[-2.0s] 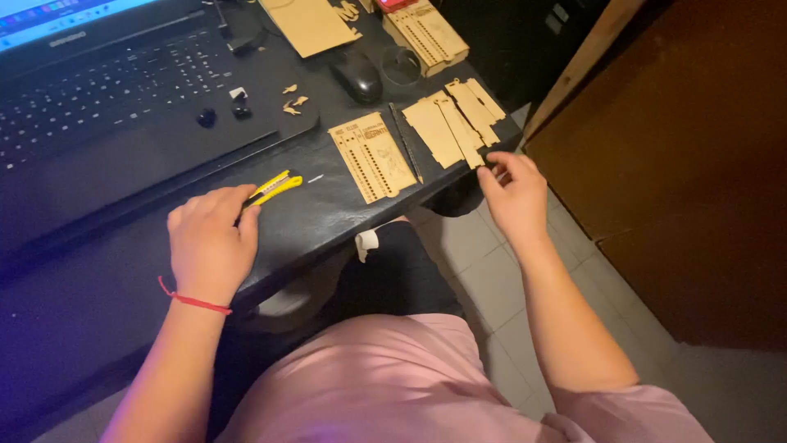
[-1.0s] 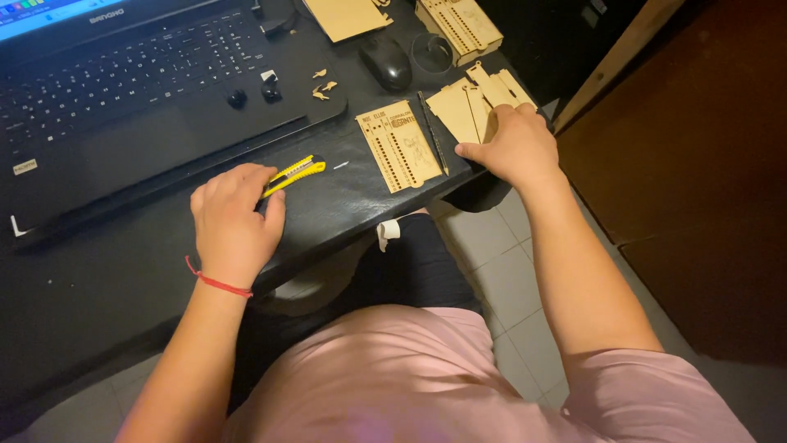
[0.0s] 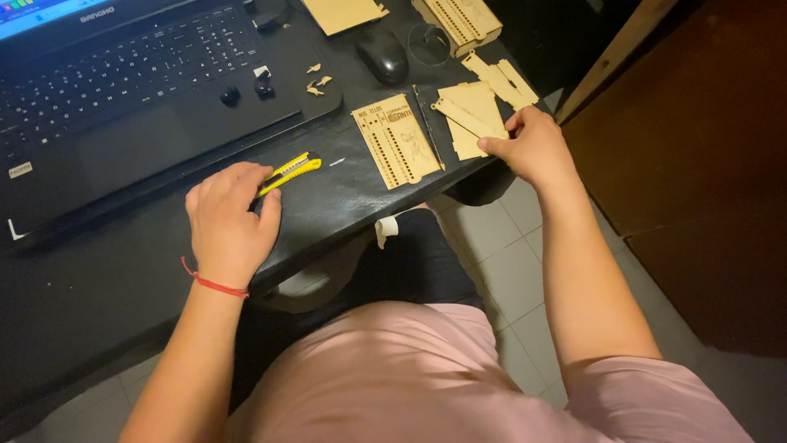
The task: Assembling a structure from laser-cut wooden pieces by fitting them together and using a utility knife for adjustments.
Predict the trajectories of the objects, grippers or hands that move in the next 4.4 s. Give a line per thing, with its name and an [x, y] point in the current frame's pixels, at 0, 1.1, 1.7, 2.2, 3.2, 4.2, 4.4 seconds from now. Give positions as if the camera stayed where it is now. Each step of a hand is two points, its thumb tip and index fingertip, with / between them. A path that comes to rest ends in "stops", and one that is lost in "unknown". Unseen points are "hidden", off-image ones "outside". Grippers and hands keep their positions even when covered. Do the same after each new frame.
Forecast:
plain rectangular wooden panel with tabs: [471, 118] [478, 107] [287, 203] [216, 217] [204, 258] [204, 271] [203, 271]
narrow wooden strip with slot and ring: [470, 121] [513, 108] [445, 148] [380, 186] [321, 191] [281, 216] [278, 221]
left hand: [276, 192]/[270, 173] [282, 200]/[288, 190] [280, 205]/[279, 209] [169, 202]/[194, 191] [152, 250]/[185, 234] [163, 261]/[190, 254] [163, 259]/[193, 252]
right hand: [477, 147]/[508, 133] [522, 137]/[539, 138] [339, 254]/[321, 247] [393, 224]/[384, 205] [332, 208]/[297, 194] [296, 230]/[268, 199] [298, 228]/[262, 198]

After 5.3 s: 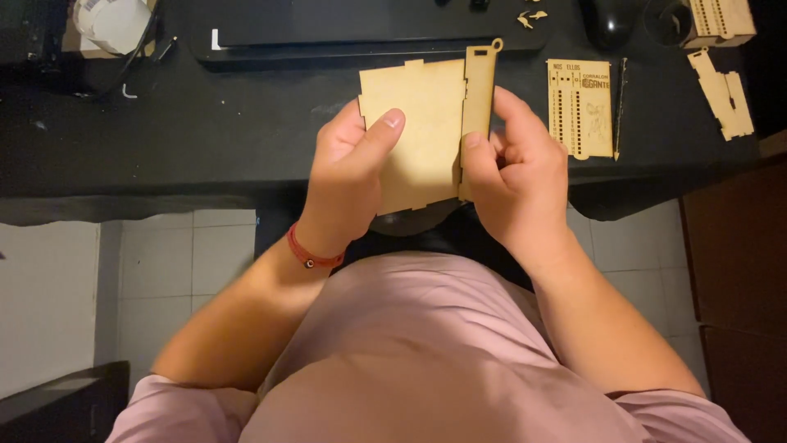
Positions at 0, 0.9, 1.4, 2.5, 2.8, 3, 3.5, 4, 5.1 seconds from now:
plain rectangular wooden panel with tabs: [416, 137] [418, 148] [424, 159] stops
narrow wooden strip with slot and ring: [477, 121] [476, 128] [476, 136] [480, 133] [479, 134] [480, 133] [479, 136] [480, 136] [486, 133]
left hand: [396, 117]/[416, 96] [409, 123]/[429, 127] [417, 133]/[417, 168] [421, 134]/[431, 158] [423, 135]/[424, 164] [421, 133]/[425, 163] [423, 136]/[430, 163] [421, 134]/[421, 164] [424, 134]/[436, 158]
right hand: [482, 142]/[472, 93] [477, 146]/[469, 98] [476, 155]/[472, 111] [481, 151]/[486, 105] stops

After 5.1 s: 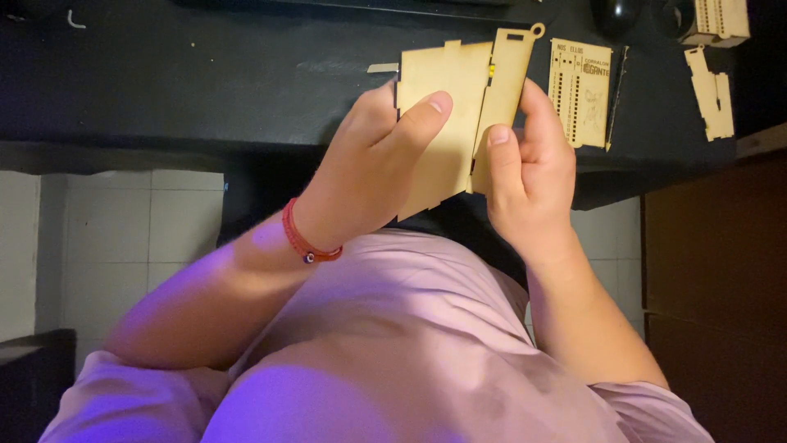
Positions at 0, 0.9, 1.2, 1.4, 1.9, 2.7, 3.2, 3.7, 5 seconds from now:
plain rectangular wooden panel with tabs: [440, 127] [442, 131] [444, 132] [445, 131] [445, 134] [441, 130] [441, 131] [441, 132] [452, 139]
narrow wooden strip with slot and ring: [502, 107] [502, 114] [502, 114] [501, 113] [502, 114] [501, 114] [502, 116] [503, 116] [515, 125]
left hand: [440, 100]/[447, 130] [444, 106]/[471, 115] [443, 108]/[459, 130] [443, 107]/[455, 133] [445, 110]/[459, 136] [443, 107]/[463, 126] [442, 109]/[462, 125] [440, 111]/[462, 130] [453, 122]/[440, 155]
right hand: [501, 125]/[501, 77] [497, 133]/[504, 83] [497, 135]/[508, 83] [495, 137]/[505, 85] [496, 140]/[510, 88] [496, 136]/[507, 88] [499, 138]/[507, 88] [500, 141]/[511, 88] [517, 146]/[519, 95]

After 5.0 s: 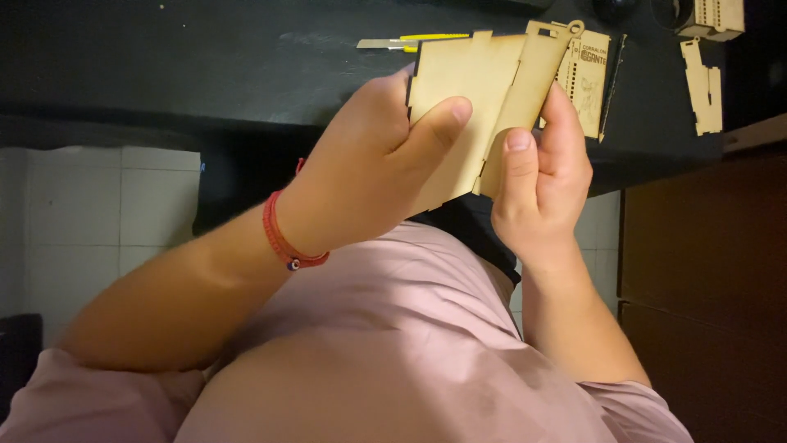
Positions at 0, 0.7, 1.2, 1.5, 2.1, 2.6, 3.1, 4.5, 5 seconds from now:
plain rectangular wooden panel with tabs: [457, 121] [468, 116] [446, 137] stops
narrow wooden strip with slot and ring: [521, 108] [529, 104] [534, 132] [526, 123] [520, 129] [518, 125] [519, 123] [529, 123] [536, 133]
left hand: [459, 102]/[442, 138] [458, 113]/[417, 142] [452, 117]/[434, 151] [456, 118]/[446, 149] [456, 118]/[443, 146] [455, 117]/[447, 144] [458, 115]/[439, 148] [452, 108]/[462, 131] [448, 114]/[460, 100]
right hand: [524, 131]/[526, 76] [523, 128]/[529, 84] [537, 148]/[539, 99] [530, 139]/[536, 88] [523, 148]/[528, 91] [523, 145]/[529, 93] [522, 142]/[529, 89] [529, 142]/[518, 93] [541, 155]/[530, 103]

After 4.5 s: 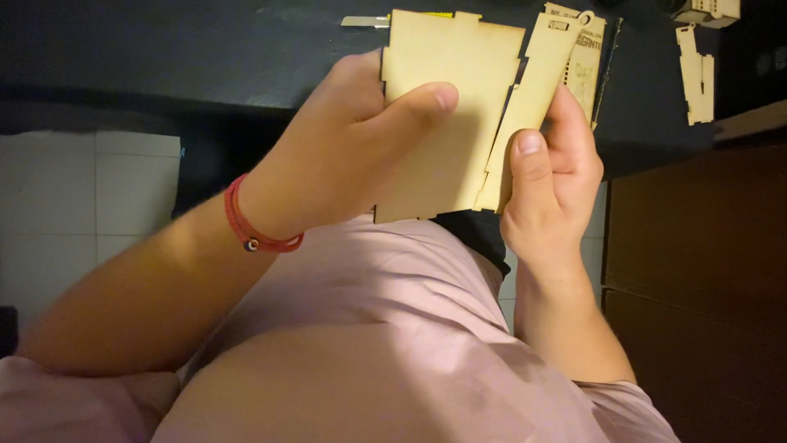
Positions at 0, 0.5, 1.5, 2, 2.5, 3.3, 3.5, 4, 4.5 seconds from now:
plain rectangular wooden panel with tabs: [443, 117] [441, 122] [440, 127] [451, 145] [450, 138] [465, 176] [473, 186] [479, 197] [472, 199]
narrow wooden strip with slot and ring: [528, 108] [535, 119] [533, 135] [540, 124] [548, 126] [597, 61] [609, 63] [623, 72] [599, 79]
left hand: [445, 91]/[456, 117] [441, 97]/[453, 82] [439, 105]/[470, 79] [447, 108]/[476, 98] [444, 103]/[463, 84] [465, 146]/[480, 133] [469, 160]/[490, 136] [474, 178]/[493, 161] [469, 181]/[484, 162]
right hand: [528, 129]/[516, 76] [541, 144]/[529, 86] [541, 151]/[527, 100] [534, 159]/[509, 130] [560, 130]/[520, 124] [624, 58]/[569, 76] [636, 68]/[571, 88] [641, 90]/[574, 116] [618, 95]/[555, 113]

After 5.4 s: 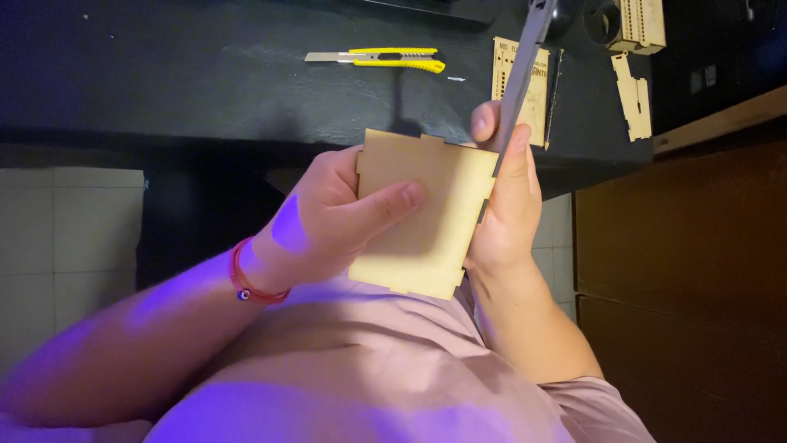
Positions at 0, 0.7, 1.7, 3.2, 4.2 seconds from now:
plain rectangular wooden panel with tabs: [422, 213] [424, 224] [421, 230] [415, 223] [415, 224]
left hand: [419, 193]/[439, 166] [423, 203]/[441, 178] [422, 209]/[442, 189] [413, 197]/[431, 179] [416, 201]/[434, 179]
right hand: [529, 130]/[476, 143] [534, 143]/[487, 161] [532, 143]/[483, 162] [533, 136]/[483, 151] [523, 139]/[477, 156]

